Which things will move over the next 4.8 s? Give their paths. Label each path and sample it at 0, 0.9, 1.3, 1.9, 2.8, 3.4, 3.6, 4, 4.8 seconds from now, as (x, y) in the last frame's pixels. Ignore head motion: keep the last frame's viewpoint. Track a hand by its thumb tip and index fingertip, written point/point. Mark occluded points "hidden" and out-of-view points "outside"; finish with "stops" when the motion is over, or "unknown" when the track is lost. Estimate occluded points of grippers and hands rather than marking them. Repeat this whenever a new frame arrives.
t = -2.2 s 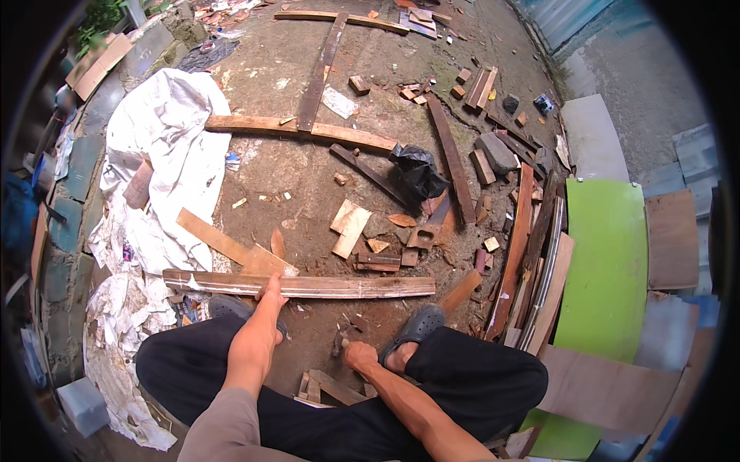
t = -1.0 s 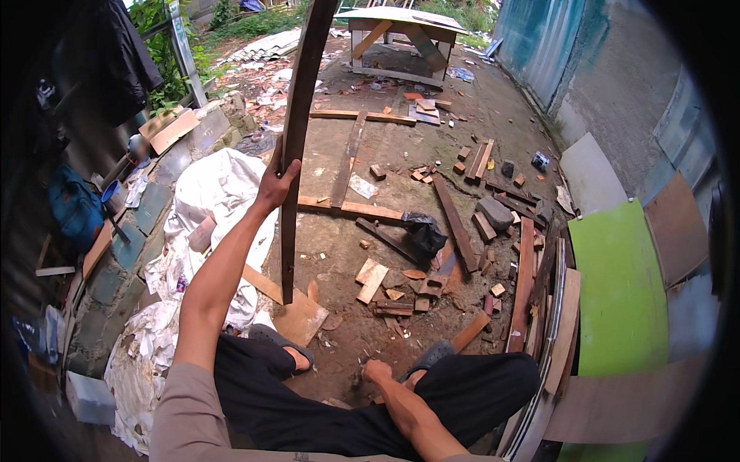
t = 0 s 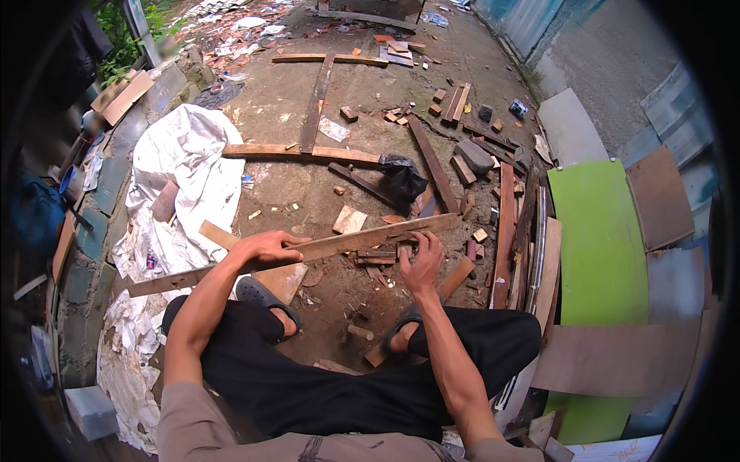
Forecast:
long wooden plank: (301, 252) (332, 265) (332, 266) (282, 270) (283, 274) (284, 267) (268, 267) (233, 263) (245, 254)
left hand: (300, 259)/(309, 239) (317, 274)/(298, 245) (233, 260)/(264, 255) (203, 269)/(232, 253) (211, 263)/(234, 251) (183, 268)/(212, 235) (167, 271)/(199, 239) (150, 279)/(172, 237) (193, 239)/(202, 224)
right hand: (405, 249)/(419, 233) (394, 282)/(394, 261) (405, 279)/(401, 261) (394, 285)/(398, 262) (289, 287)/(295, 284) (360, 292)/(373, 262) (365, 290)/(371, 259) (339, 291)/(339, 262) (351, 339)/(358, 337)

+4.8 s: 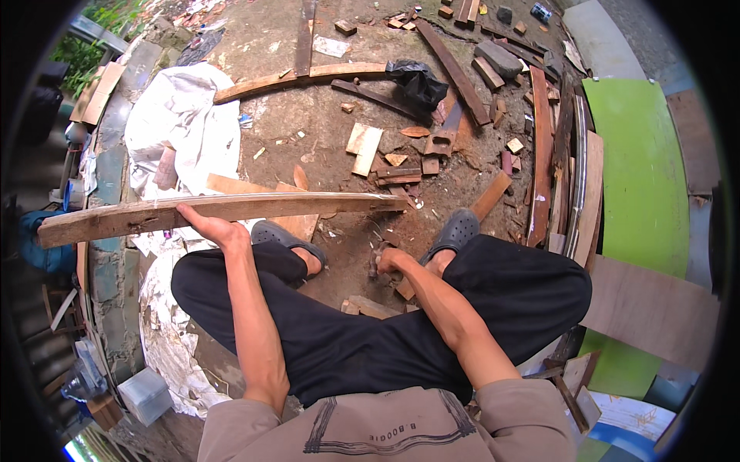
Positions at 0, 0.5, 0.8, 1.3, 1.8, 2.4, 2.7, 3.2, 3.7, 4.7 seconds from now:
long wooden plank: (237, 208) (228, 180) (231, 168) (227, 182) (229, 175) (226, 154) (224, 151) (221, 155) (223, 152) (218, 145)
claw hammer with wooden handle: (379, 261) (393, 257) (416, 203) (423, 213) (425, 201) (413, 203) (417, 198) (422, 195) (415, 198) (403, 224)
left hand: (175, 212)/(187, 190) (217, 158)/(192, 173) (219, 152)/(201, 151) (209, 182)/(200, 159) (190, 169)/(201, 154) (196, 141)/(205, 134) (196, 144)/(210, 127) (194, 149)/(211, 132) (196, 145)/(212, 130) (208, 131)/(215, 130)
right hand: (378, 271)/(385, 268) (389, 267)/(399, 266) (411, 210)/(419, 215) (411, 212)/(419, 212) (413, 202)/(419, 205) (401, 208)/(407, 210) (408, 205)/(413, 205) (411, 204)/(416, 203) (405, 206)/(411, 207) (397, 234)/(407, 226)

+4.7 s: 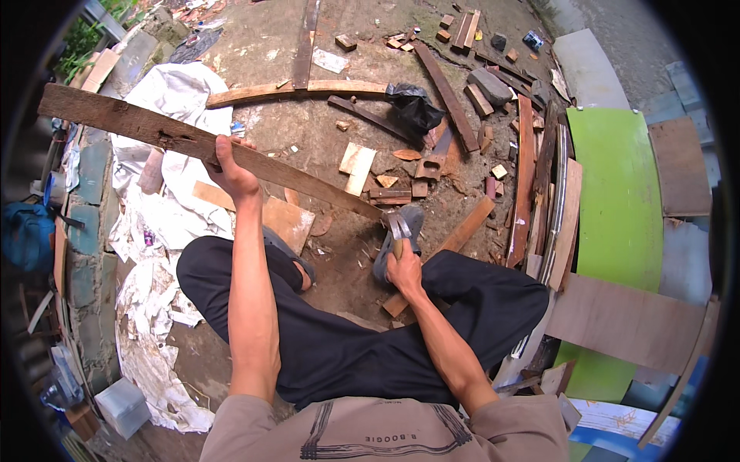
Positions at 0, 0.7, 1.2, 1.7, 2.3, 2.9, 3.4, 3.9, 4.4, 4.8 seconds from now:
long wooden plank: (228, 154) (229, 157) (230, 159) (230, 161) (228, 164) (234, 192) (253, 224) (268, 235) (260, 235) (258, 234)
claw hammer with wooden handle: (399, 245) (404, 248) (415, 234) (408, 233) (396, 254) (423, 235) (428, 229) (420, 212) (405, 221) (394, 221)
left hand: (219, 138)/(224, 137) (213, 140)/(218, 144) (212, 139)/(217, 143) (209, 142)/(208, 146) (209, 142)/(194, 148) (193, 172)/(188, 182) (199, 212)/(207, 227) (204, 226)/(212, 233) (201, 227)/(208, 232) (199, 227)/(207, 231)
right hand: (391, 254)/(400, 247) (393, 259)/(400, 254) (423, 246)/(425, 240) (421, 243)/(420, 240) (413, 245)/(411, 243) (413, 233)/(414, 237) (417, 229)/(421, 233) (405, 219)/(409, 219) (398, 226)/(401, 225) (392, 224)/(396, 222)

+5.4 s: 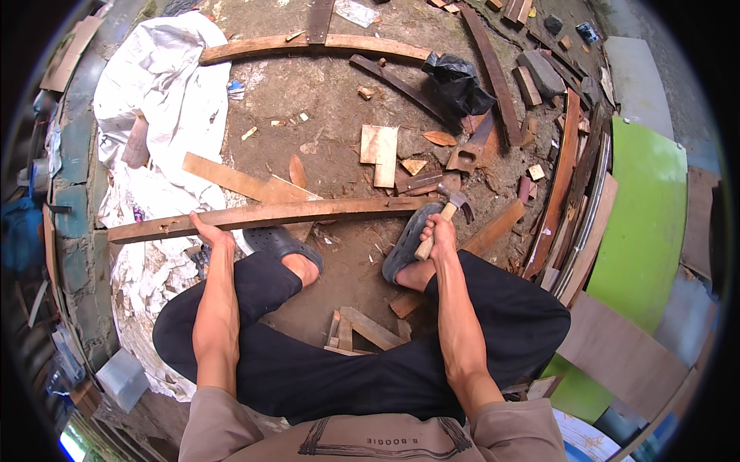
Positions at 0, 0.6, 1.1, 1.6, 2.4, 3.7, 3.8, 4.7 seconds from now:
long wooden plank: (258, 215) (254, 217) (256, 214) (252, 212) (240, 198) (339, 201) (337, 200) (326, 214)
claw hammer with wooden handle: (446, 215) (425, 212) (448, 210) (405, 223) (473, 262) (487, 286) (486, 284) (514, 304)
left hand: (189, 212)/(198, 212) (186, 213)/(195, 213) (186, 211)/(196, 210) (187, 205)/(197, 206) (152, 188)/(175, 200) (259, 183)/(268, 195) (262, 184)/(269, 198) (308, 208)/(310, 200)
right hand: (424, 217)/(428, 218) (412, 221)/(416, 219) (425, 210)/(428, 210) (391, 233)/(395, 230) (458, 258)/(457, 263) (481, 275)/(476, 282) (479, 273)/(474, 280) (505, 301)/(501, 310)

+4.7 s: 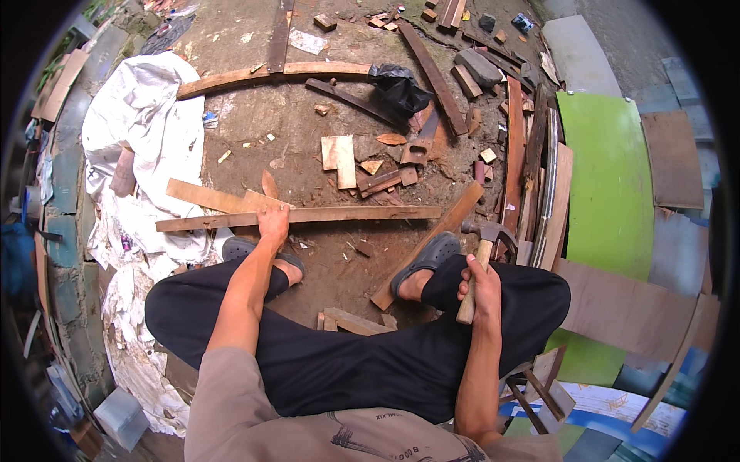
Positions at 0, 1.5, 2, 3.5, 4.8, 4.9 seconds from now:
long wooden plank: (298, 215) (322, 218) (322, 218) (322, 218) (299, 218) (299, 218)
claw hammer with wooden handle: (482, 258) (419, 269) (403, 266) (407, 270) (395, 250) (404, 248)
small dark wood block: (364, 248) hidden (368, 232) (372, 223) (368, 218) (368, 216)
left hand: (283, 216)/(284, 210) (362, 262)/(356, 248) (364, 239)/(345, 232) (359, 235)/(357, 204) (362, 236)/(362, 210) (362, 234)/(362, 209)
right hand: (472, 255)/(471, 267) (409, 278)/(409, 278) (394, 280)/(401, 275) (397, 283)/(404, 280) (393, 240)/(391, 248) (420, 229)/(416, 239)

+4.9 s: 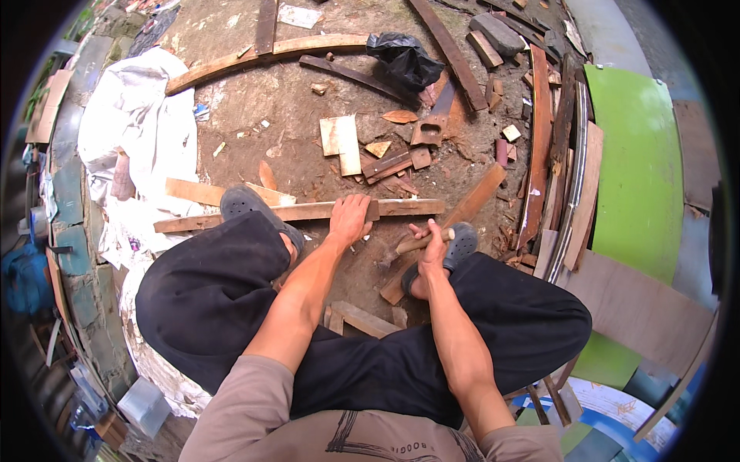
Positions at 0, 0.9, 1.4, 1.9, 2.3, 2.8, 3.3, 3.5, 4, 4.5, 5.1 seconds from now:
claw hammer with wooden handle: (414, 243) (399, 223) (399, 221) (395, 221) (396, 221) (402, 217) (401, 216) (399, 215) (398, 217) (391, 217) (365, 243)
left hand: (369, 225)/(369, 198) (356, 224)/(367, 199) (359, 226)/(370, 201) (364, 232)/(375, 201) (348, 214)/(341, 204) (372, 215)/(371, 215) (373, 213)/(369, 210) (372, 211)/(367, 207) (371, 202)/(360, 204) (361, 201)/(349, 191) (346, 199)/(339, 196)
right hand: (432, 221)/(427, 232) (438, 204)/(430, 214) (438, 200)/(433, 210) (434, 202)/(425, 212) (437, 208)/(428, 209) (424, 212)/(430, 218) (409, 223)/(425, 213) (408, 221)/(420, 210) (405, 222)/(430, 216) (391, 219)/(422, 217) (374, 256)/(379, 255)

